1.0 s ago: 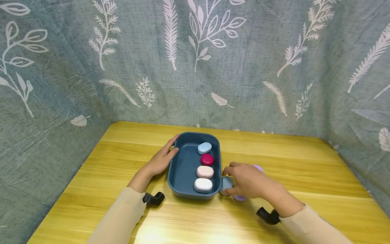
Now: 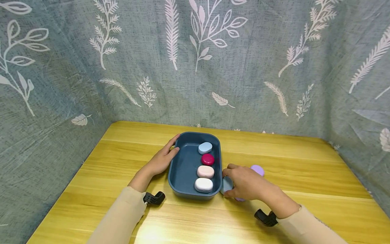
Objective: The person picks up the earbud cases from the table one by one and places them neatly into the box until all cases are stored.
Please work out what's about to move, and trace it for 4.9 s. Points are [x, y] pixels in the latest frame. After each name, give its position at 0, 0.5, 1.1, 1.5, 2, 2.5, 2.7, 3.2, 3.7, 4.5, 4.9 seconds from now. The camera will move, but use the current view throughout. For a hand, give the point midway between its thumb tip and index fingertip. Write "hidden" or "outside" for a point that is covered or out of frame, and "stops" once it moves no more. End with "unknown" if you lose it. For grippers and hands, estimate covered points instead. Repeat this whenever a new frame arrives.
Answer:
light blue oval earbud case: [227, 185] [227, 183] [228, 179] [229, 177] [230, 175] [230, 172] [229, 171] [224, 168] [217, 168] [206, 168] [201, 170]
right hand: [227, 185] [227, 182] [228, 179] [229, 177] [230, 175] [231, 172] [230, 171] [225, 168] [218, 167] [207, 167] [202, 169]

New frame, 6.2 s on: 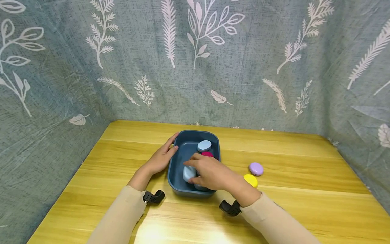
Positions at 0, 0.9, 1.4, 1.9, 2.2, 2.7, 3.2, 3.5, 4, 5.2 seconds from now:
right hand: [191, 171] [187, 175] [187, 177] [187, 177] [187, 177] [190, 174] [196, 171] [203, 170] [213, 169] [232, 176]

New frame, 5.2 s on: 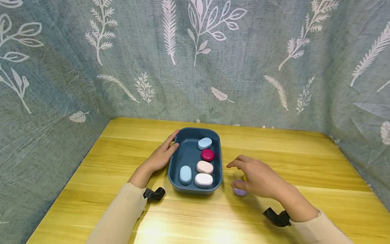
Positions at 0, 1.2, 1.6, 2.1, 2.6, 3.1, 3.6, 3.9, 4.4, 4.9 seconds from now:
round purple earbud case: [240, 189] [237, 189] [236, 188] [236, 186] [235, 182] [234, 179] [232, 175] [231, 172] [225, 167] [217, 163]
right hand: [233, 174] [238, 186] [237, 187] [236, 185] [235, 181] [233, 177] [232, 173] [231, 171] [225, 166] [219, 163]

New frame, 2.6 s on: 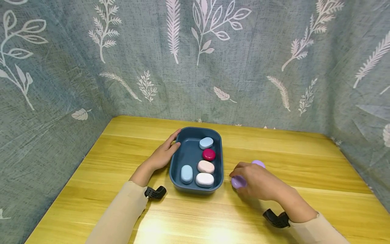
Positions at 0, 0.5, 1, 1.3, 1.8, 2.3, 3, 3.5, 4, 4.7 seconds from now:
round purple earbud case: [239, 182] [238, 178] [237, 174] [236, 171] [230, 165] [223, 160] [212, 155] [208, 153] [202, 154] [196, 157]
right hand: [236, 181] [235, 177] [234, 173] [233, 171] [227, 166] [221, 162] [211, 156] [208, 153] [202, 154] [196, 156]

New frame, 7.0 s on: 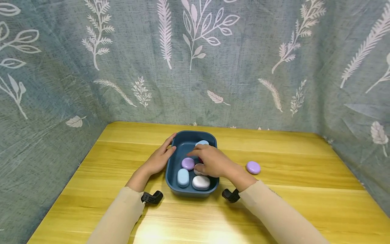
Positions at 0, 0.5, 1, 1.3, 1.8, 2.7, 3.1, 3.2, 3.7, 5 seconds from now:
right hand: [195, 160] [203, 160] [212, 157] [216, 156] [224, 157] [235, 164] [240, 170] [241, 172] [243, 177] [244, 178]

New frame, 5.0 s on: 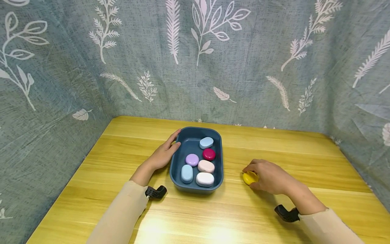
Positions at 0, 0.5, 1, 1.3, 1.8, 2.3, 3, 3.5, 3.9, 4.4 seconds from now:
round yellow earbud case: [250, 178] [249, 175] [248, 171] [245, 168] [240, 162] [231, 156] [219, 149] [208, 147] [204, 148] [201, 149]
right hand: [249, 177] [248, 174] [246, 170] [243, 168] [238, 162] [231, 157] [219, 150] [208, 148] [205, 148] [203, 149]

